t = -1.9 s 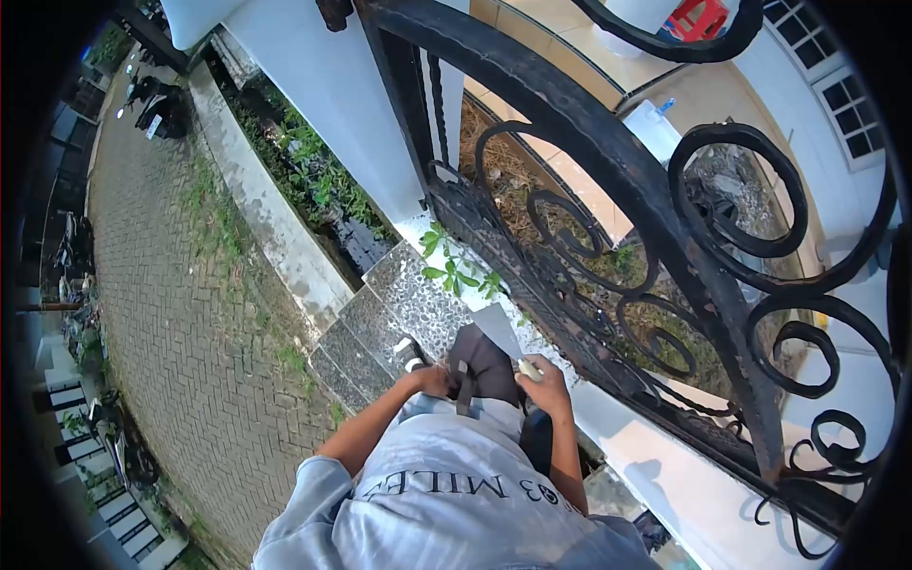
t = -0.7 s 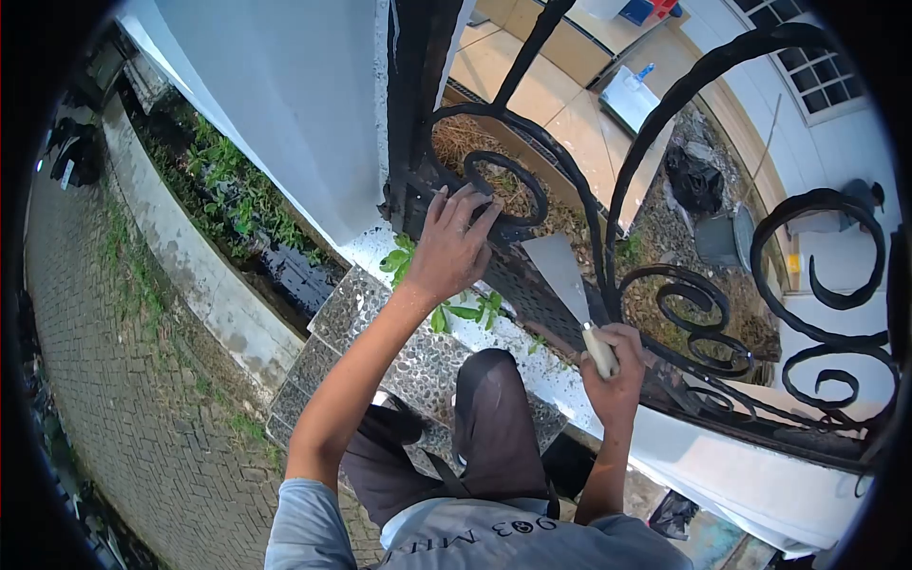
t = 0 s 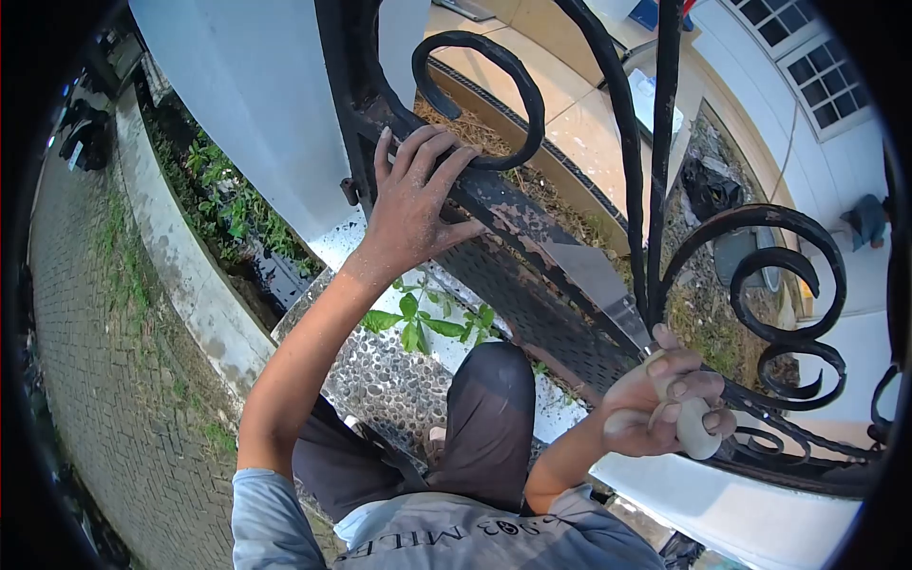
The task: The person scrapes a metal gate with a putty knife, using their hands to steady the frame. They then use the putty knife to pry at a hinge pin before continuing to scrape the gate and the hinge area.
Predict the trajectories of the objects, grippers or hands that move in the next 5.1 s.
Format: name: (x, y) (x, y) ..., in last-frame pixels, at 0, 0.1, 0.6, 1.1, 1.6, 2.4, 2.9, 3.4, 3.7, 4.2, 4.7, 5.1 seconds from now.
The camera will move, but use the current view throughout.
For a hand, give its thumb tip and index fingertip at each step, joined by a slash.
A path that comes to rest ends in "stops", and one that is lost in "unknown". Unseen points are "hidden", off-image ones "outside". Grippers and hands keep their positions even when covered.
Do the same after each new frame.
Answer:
putty knife with cream handle: (627, 321) (633, 322) (608, 310) (615, 308) (617, 309) (600, 288) (566, 255) (544, 242) (528, 231) (537, 251) (543, 246) (526, 272)
left hand: (474, 230)/(473, 149) (473, 229)/(472, 148) (464, 226)/(474, 151) (408, 291)/(398, 247) (408, 313)/(413, 290) (441, 207)/(442, 156) (413, 201)/(446, 135) (398, 256)/(401, 203) (386, 252)/(391, 203) (411, 275)/(416, 262) (400, 285)/(406, 274) (407, 297)/(414, 279)
right hand: (679, 408)/(723, 415) (685, 409)/(714, 419) (677, 356)/(695, 377) (697, 369)/(696, 389) (695, 372)/(697, 395) (660, 350)/(667, 379) (617, 292)/(632, 336) (604, 269)/(612, 303) (596, 266)/(617, 294) (622, 294)/(620, 321) (628, 280)/(622, 309) (617, 315)/(622, 346)

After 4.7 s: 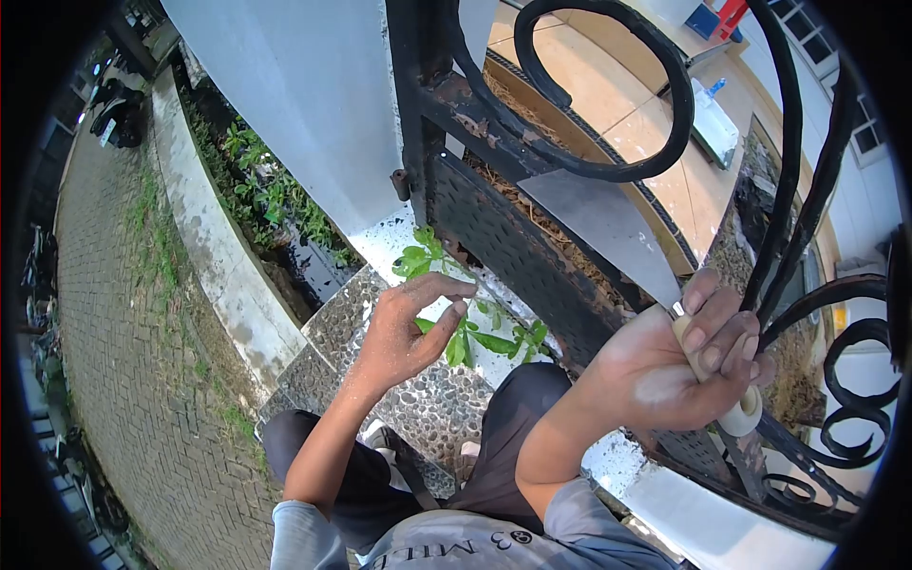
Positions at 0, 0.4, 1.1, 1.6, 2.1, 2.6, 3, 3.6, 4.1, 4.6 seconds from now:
putty knife with cream handle: (660, 288) (649, 325) (639, 308) (677, 333) (613, 270) (528, 175) (549, 164) (540, 172) (536, 177) (531, 188)
left hand: (462, 305)/(470, 292) (474, 324)/(482, 301) (462, 229)/(450, 182) (441, 172)/(460, 103) (387, 115)/(378, 64) (430, 172)/(447, 122) (429, 154)/(456, 117) (429, 164)/(455, 128) (427, 160)/(455, 124) (419, 161)/(450, 119)
right hand: (751, 344)/(738, 375) (750, 394)/(741, 424) (739, 375)/(720, 396) (766, 405)/(752, 403) (697, 389)/(701, 376) (622, 206)/(659, 212) (623, 193)/(667, 171) (592, 231)/(616, 201) (588, 241)/(602, 190) (577, 249)/(594, 196)

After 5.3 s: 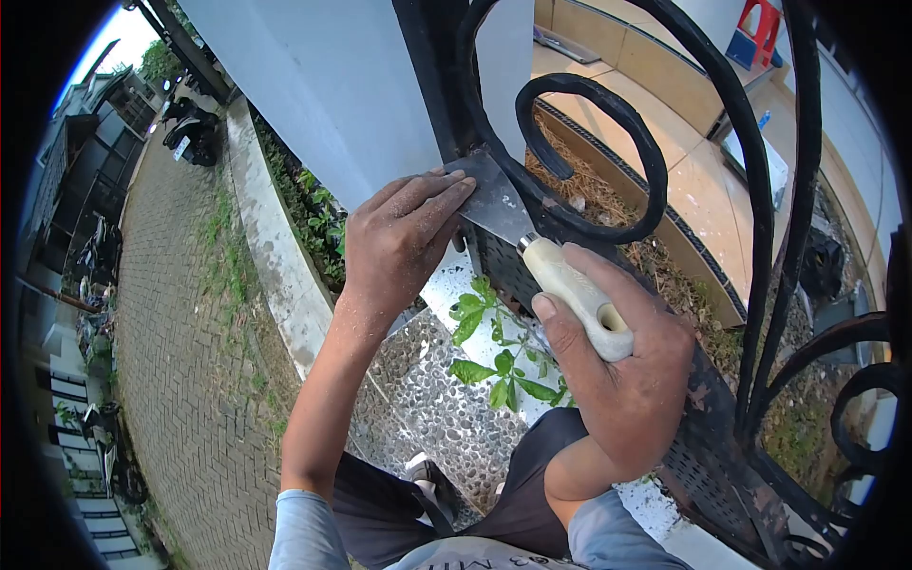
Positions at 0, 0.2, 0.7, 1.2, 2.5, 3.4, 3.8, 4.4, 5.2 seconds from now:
putty knife with cream handle: (524, 242) (531, 252) (543, 254) (534, 242) (538, 231) (528, 239) (548, 250) (552, 344) (548, 392)
left hand: (455, 210)/(470, 178) (448, 223)/(466, 194) (460, 226)/(474, 197) (452, 232)/(474, 201) (452, 210)/(468, 180) (441, 208)/(461, 182) (453, 218)/(471, 191) (420, 300)/(404, 217) (457, 206)/(478, 147)
right hand: (543, 300)/(572, 249) (558, 306)/(581, 258) (579, 306)/(599, 264) (566, 305)/(586, 269) (576, 265)/(592, 245) (546, 281)/(570, 247) (576, 291)/(603, 259) (608, 406)/(627, 355) (594, 431)/(603, 390)

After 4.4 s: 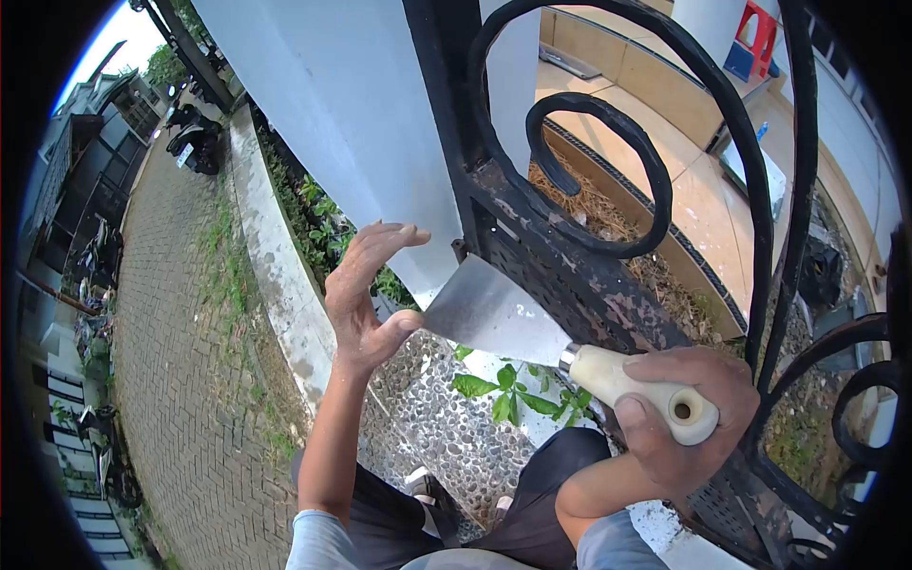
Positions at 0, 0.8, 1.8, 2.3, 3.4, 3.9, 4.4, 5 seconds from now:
putty knife with cream handle: (563, 355) (557, 403) (568, 413) (548, 409) (612, 363) (617, 337) (594, 351) (605, 343)
left hand: (431, 313)/(414, 231) (464, 221)/(486, 163) (555, 418)/(567, 397) (526, 407)/(527, 398) (466, 304)/(439, 276) (443, 306)/(430, 286) (412, 327)/(406, 308) (416, 336)/(414, 320)
right hand: (618, 413)/(635, 364) (603, 440)/(611, 400) (588, 455)/(579, 403) (542, 418)/(531, 387) (574, 339)/(577, 322) (582, 325)/(588, 311) (557, 339)/(555, 326) (573, 325)/(575, 313)

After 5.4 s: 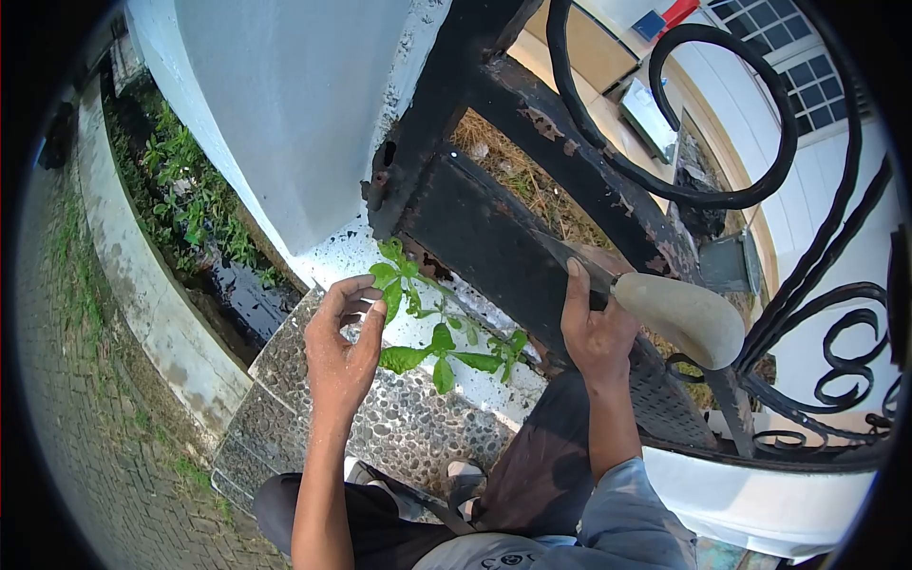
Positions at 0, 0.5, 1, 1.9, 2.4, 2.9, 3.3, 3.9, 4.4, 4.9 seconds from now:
putty knife with cream handle: (616, 286) (599, 227) (619, 289) (594, 285) (533, 269) (553, 274) (512, 276) (487, 264) (488, 256) (520, 237)
left hand: (380, 305)/(371, 283) (390, 313)/(384, 295) (376, 321)/(372, 307) (428, 351)/(429, 332) (445, 352)/(447, 335) (440, 350)/(441, 335) (434, 353)/(434, 337) (418, 361)/(423, 343) stops
right hand: (571, 268)/(578, 254) (555, 255)/(570, 230) (564, 262)/(572, 247) (531, 258)/(554, 239) (503, 257)/(509, 245) (510, 257)/(511, 239) (472, 255)/(472, 241) (451, 243)/(449, 229) (456, 237)/(453, 222) (470, 223)/(479, 199)

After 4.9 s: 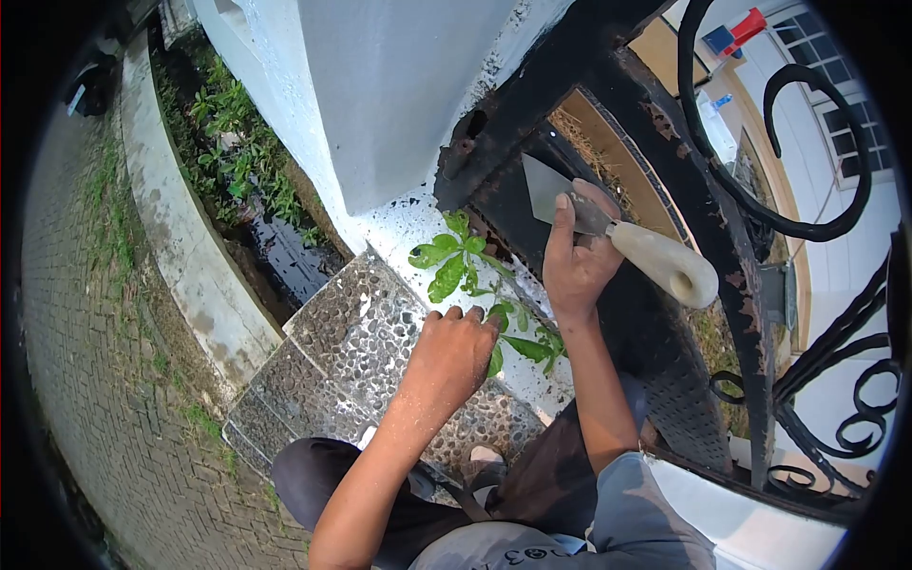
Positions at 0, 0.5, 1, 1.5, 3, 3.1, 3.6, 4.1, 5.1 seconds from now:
putty knife with cream handle: (610, 229) (561, 288) (461, 349) (493, 279) (489, 277) (498, 274) (490, 269) (482, 286) (508, 268)
left hand: (479, 345)/(485, 325) (488, 293)/(474, 276) (451, 265)/(456, 274) (481, 210)/(469, 212) (491, 215)/(477, 214) (503, 208)/(489, 205) (493, 204)/(486, 199) (474, 222)/(463, 221) (518, 190)/(501, 199)
right hand: (561, 206)/(574, 184) (538, 268)/(530, 247) (487, 339)/(474, 307) (486, 314)/(495, 277) (478, 313)/(487, 280) (486, 307)/(495, 275) (482, 294)/(484, 269) (484, 312)/(487, 289) (494, 293)/(501, 261)

